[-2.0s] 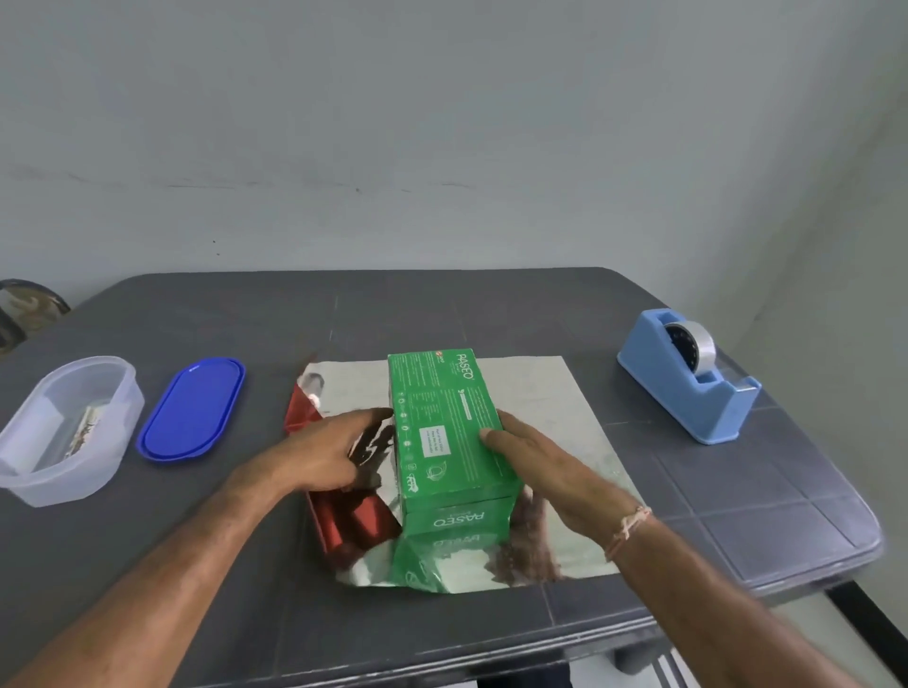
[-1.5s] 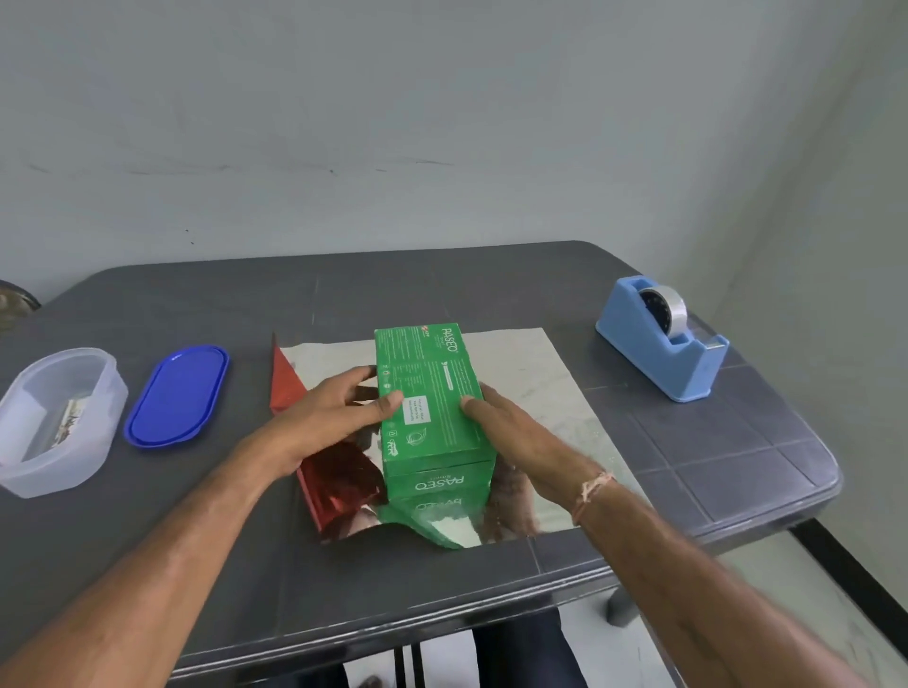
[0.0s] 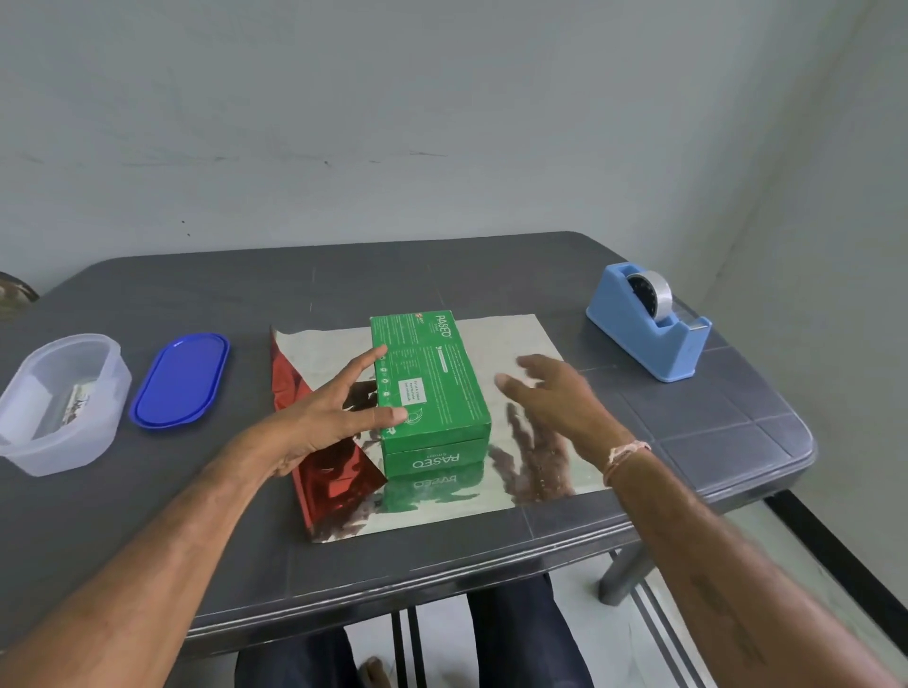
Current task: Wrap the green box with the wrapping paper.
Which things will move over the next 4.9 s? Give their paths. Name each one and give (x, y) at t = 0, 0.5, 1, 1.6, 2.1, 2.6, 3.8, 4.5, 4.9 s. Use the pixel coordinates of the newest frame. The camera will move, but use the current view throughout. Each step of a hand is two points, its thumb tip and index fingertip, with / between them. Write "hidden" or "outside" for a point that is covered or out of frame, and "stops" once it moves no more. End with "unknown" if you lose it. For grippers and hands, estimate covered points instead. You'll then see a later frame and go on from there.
green Paseo box: (428, 390) (413, 399) (394, 386) (395, 361) (384, 363) (416, 374) (428, 401) (433, 358) (414, 371)
red and silver wrapping paper: (497, 433) (503, 422) (502, 415) (502, 404) (500, 408) (507, 415) (506, 419) (505, 395) (507, 396)
left hand: (406, 413)/(392, 341) (406, 412)/(390, 341) (406, 411)/(388, 339) (408, 411)/(387, 337) (405, 398)/(388, 342) (407, 383)/(391, 344) stops
right hand: (496, 377)/(517, 360) (536, 408)/(554, 399) (516, 372)/(527, 383) (469, 326)/(469, 321) (446, 342)/(432, 309) (479, 322)/(461, 336) (527, 372)/(527, 331) (509, 322)/(498, 276) (451, 343)/(425, 271)

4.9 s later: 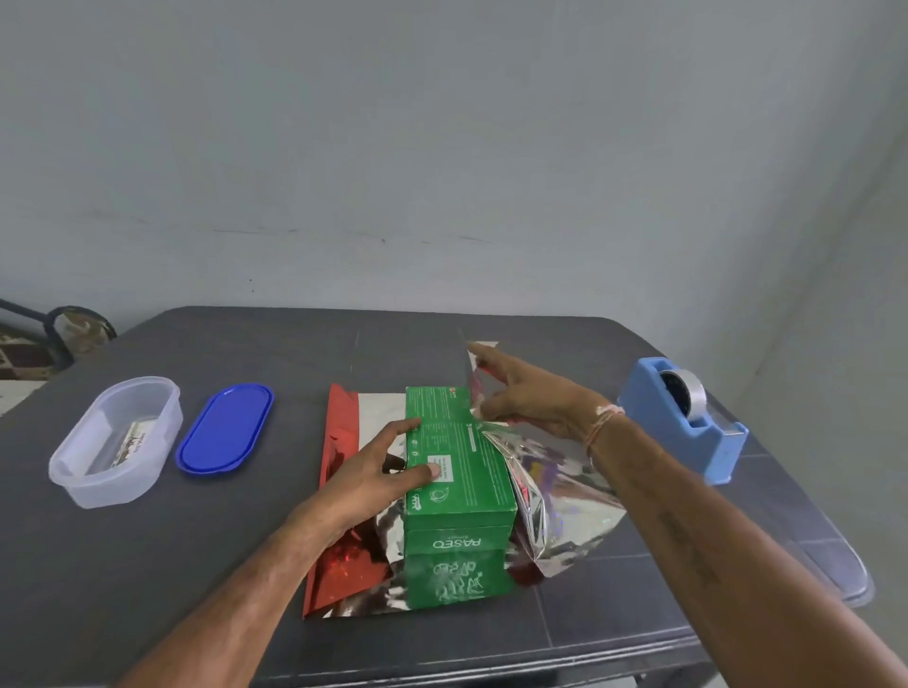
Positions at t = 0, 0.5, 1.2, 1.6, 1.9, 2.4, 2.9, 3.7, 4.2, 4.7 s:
green Paseo box: (455, 468) (449, 483) (459, 535) (459, 535) (459, 535) (459, 535) (459, 535) (433, 480) (434, 464) (429, 471)
red and silver wrapping paper: (533, 485) (485, 443) (481, 454) (484, 456) (468, 471) (459, 466) (459, 465) (454, 461) (450, 468) (447, 467)
left hand: (439, 464)/(426, 416) (445, 399)/(430, 417) (446, 421)/(424, 417) (445, 422)/(424, 417) (436, 416)/(423, 416) (429, 409)/(417, 416) (431, 405)/(414, 416) (429, 408)/(410, 412) (440, 416)/(417, 412) (442, 427)/(425, 411)
right hand: (482, 423)/(464, 350) (459, 382)/(480, 354) (500, 564)/(505, 432) (544, 537)/(544, 520) (503, 540)/(500, 542) (442, 574)/(465, 513) (457, 535)/(470, 540) (454, 489)/(480, 411) (436, 542)/(470, 420) (447, 477)/(467, 422)

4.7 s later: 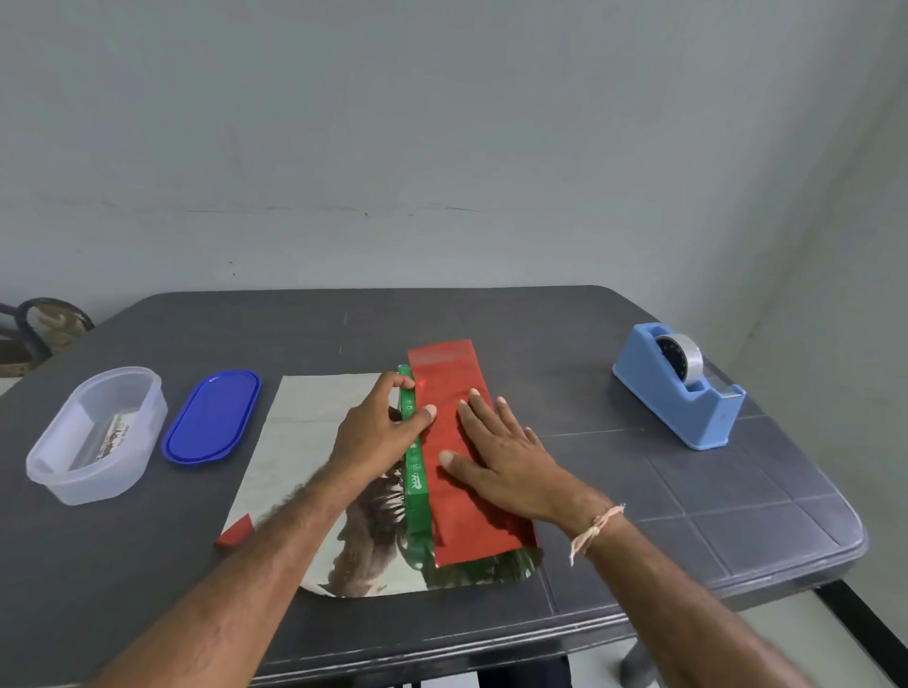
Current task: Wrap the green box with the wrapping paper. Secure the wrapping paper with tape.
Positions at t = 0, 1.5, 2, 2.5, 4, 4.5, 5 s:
green Paseo box: (414, 454) (409, 467) (423, 517) (462, 510) (427, 488) (411, 501) (430, 506)
blue tape dispenser: (678, 387) (678, 387) (678, 387) (678, 387) (561, 395) stops
left hand: (436, 404)/(417, 389) (443, 413)/(417, 383) (447, 455)/(439, 399) stops
right hand: (443, 454)/(461, 398) (426, 470)/(479, 401) (423, 477)/(481, 403) (589, 406)/(676, 383) (583, 382)/(587, 399) (587, 393)/(591, 400) (592, 405)/(595, 414)

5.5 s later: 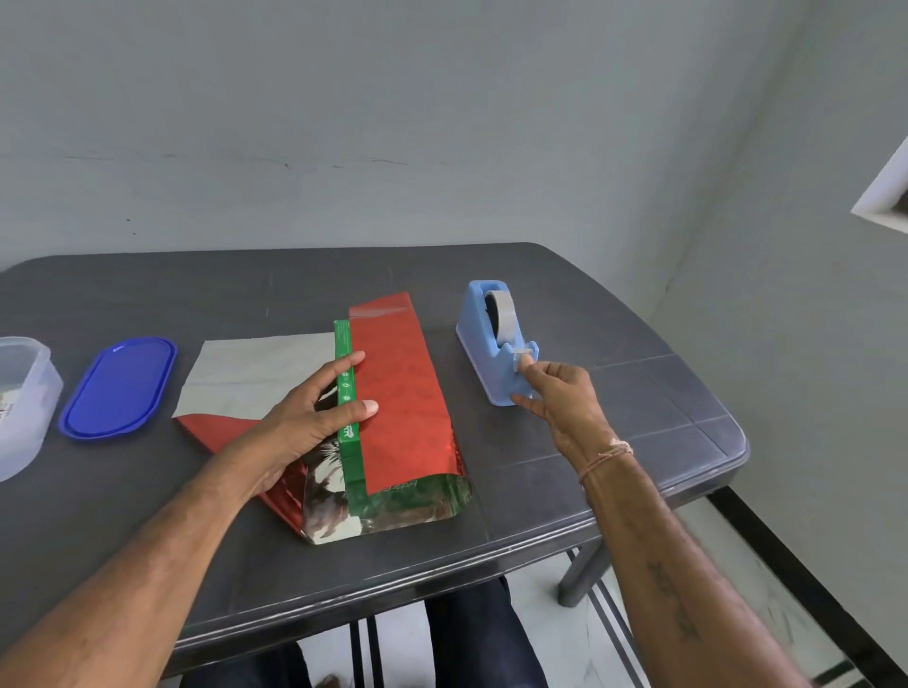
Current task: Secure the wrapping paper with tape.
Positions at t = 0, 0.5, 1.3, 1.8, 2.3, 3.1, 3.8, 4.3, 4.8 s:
piece of clear tape: hidden (523, 355) (494, 380) (369, 346) (357, 356) (347, 366) (351, 367) (349, 373) (356, 346)
left hand: (385, 406)/(371, 350) (381, 402)/(372, 347) (381, 405)/(371, 349) (381, 407)/(360, 348) (379, 405)/(356, 347) stops
right hand: (521, 356)/(518, 377) (525, 353)/(523, 374) (494, 379)/(488, 394) (370, 346)/(378, 354) (351, 355)/(367, 359) (345, 370)/(362, 364) (341, 367)/(363, 347) (338, 378)/(373, 354) (355, 344)/(369, 346)

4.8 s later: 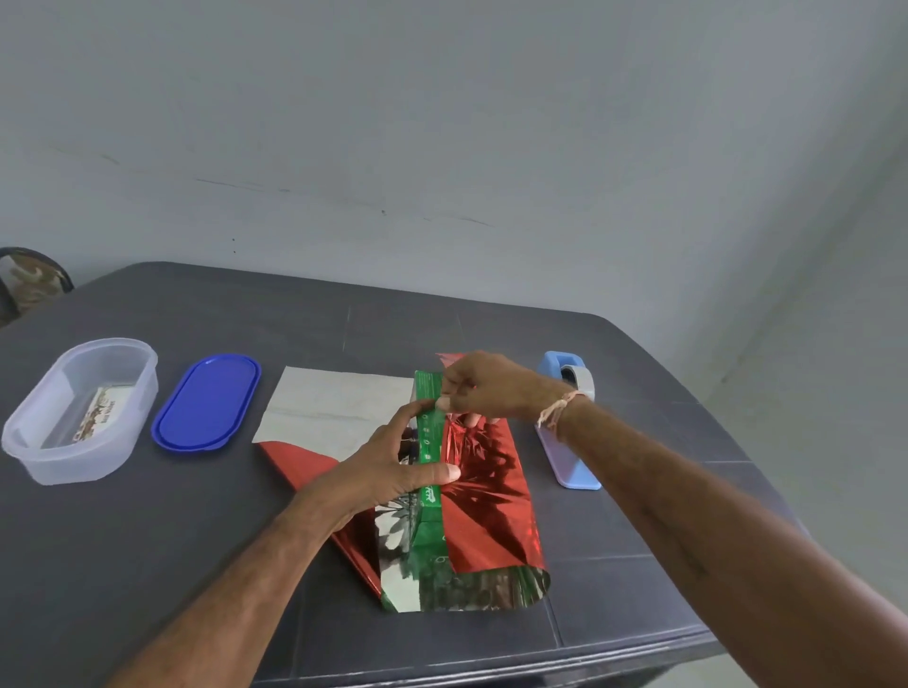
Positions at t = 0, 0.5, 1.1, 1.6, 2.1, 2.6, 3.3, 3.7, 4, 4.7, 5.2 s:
piece of clear tape: (440, 403) (436, 401) (443, 412) (443, 415) (438, 423) (436, 426) (435, 421) (431, 420) (429, 426) hidden hidden
left hand: (457, 470)/(434, 401) (466, 472)/(437, 398) (460, 477)/(436, 399) (457, 477)/(442, 400) (460, 479)/(440, 401) (457, 477)/(441, 403) (459, 479)/(447, 399) (457, 476)/(445, 398) (461, 478)/(445, 399) (466, 479)/(452, 398) (467, 482)/(453, 400)
right hand: (440, 401)/(451, 404) (439, 387)/(441, 395) (449, 412)/(445, 415) (450, 416)/(447, 417) (444, 428)/(438, 424) (440, 431)/(436, 424) (436, 419)/(444, 407) (428, 420)/(444, 403) (424, 430)/(443, 403) (599, 414)/(601, 433) (595, 419)/(602, 428)

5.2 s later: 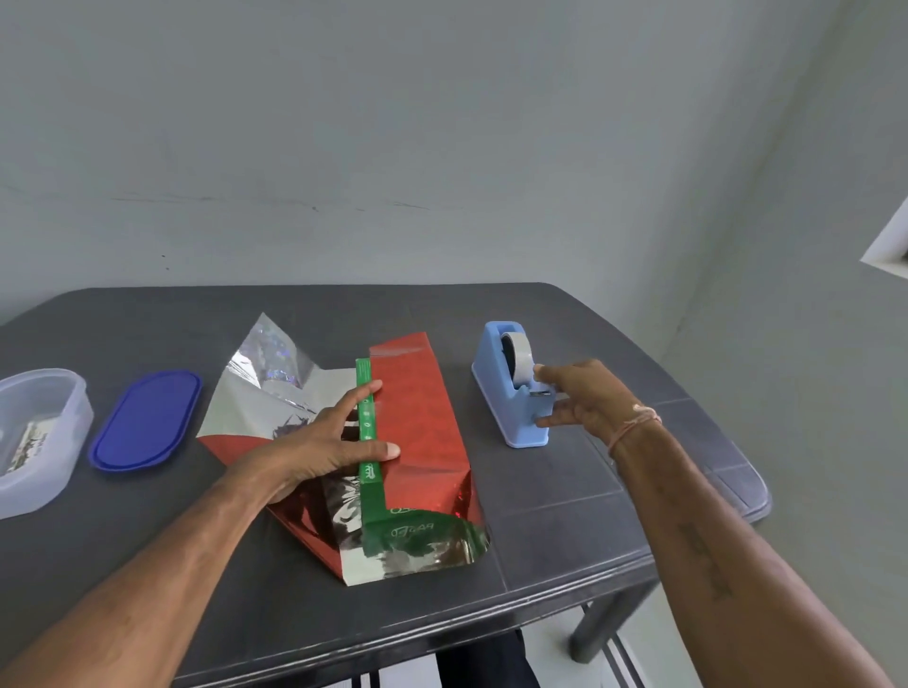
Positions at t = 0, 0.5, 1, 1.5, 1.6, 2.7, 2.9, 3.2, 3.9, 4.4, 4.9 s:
piece of clear tape: hidden hidden hidden (541, 380) (540, 380) (539, 397) (540, 403) (542, 406) (508, 413) (412, 377) (411, 379)
left hand: (403, 453)/(390, 380) (404, 451)/(389, 380) (405, 450)/(389, 380) (407, 454)/(391, 381) (405, 450)/(390, 378) (406, 450)/(390, 378) (403, 447)/(388, 378) (403, 449)/(388, 379) (402, 450)/(387, 381) (388, 401)/(384, 377) (390, 407)/(385, 363)
right hand: (531, 378)/(541, 387) (538, 383)/(539, 391) (542, 390)/(541, 395) (547, 380)/(550, 393) (545, 380)/(547, 394) (538, 400)/(539, 414) (537, 407)/(536, 416) (540, 410)/(535, 422) (504, 413)/(497, 422) (413, 376)/(414, 372) (413, 378)/(415, 367)

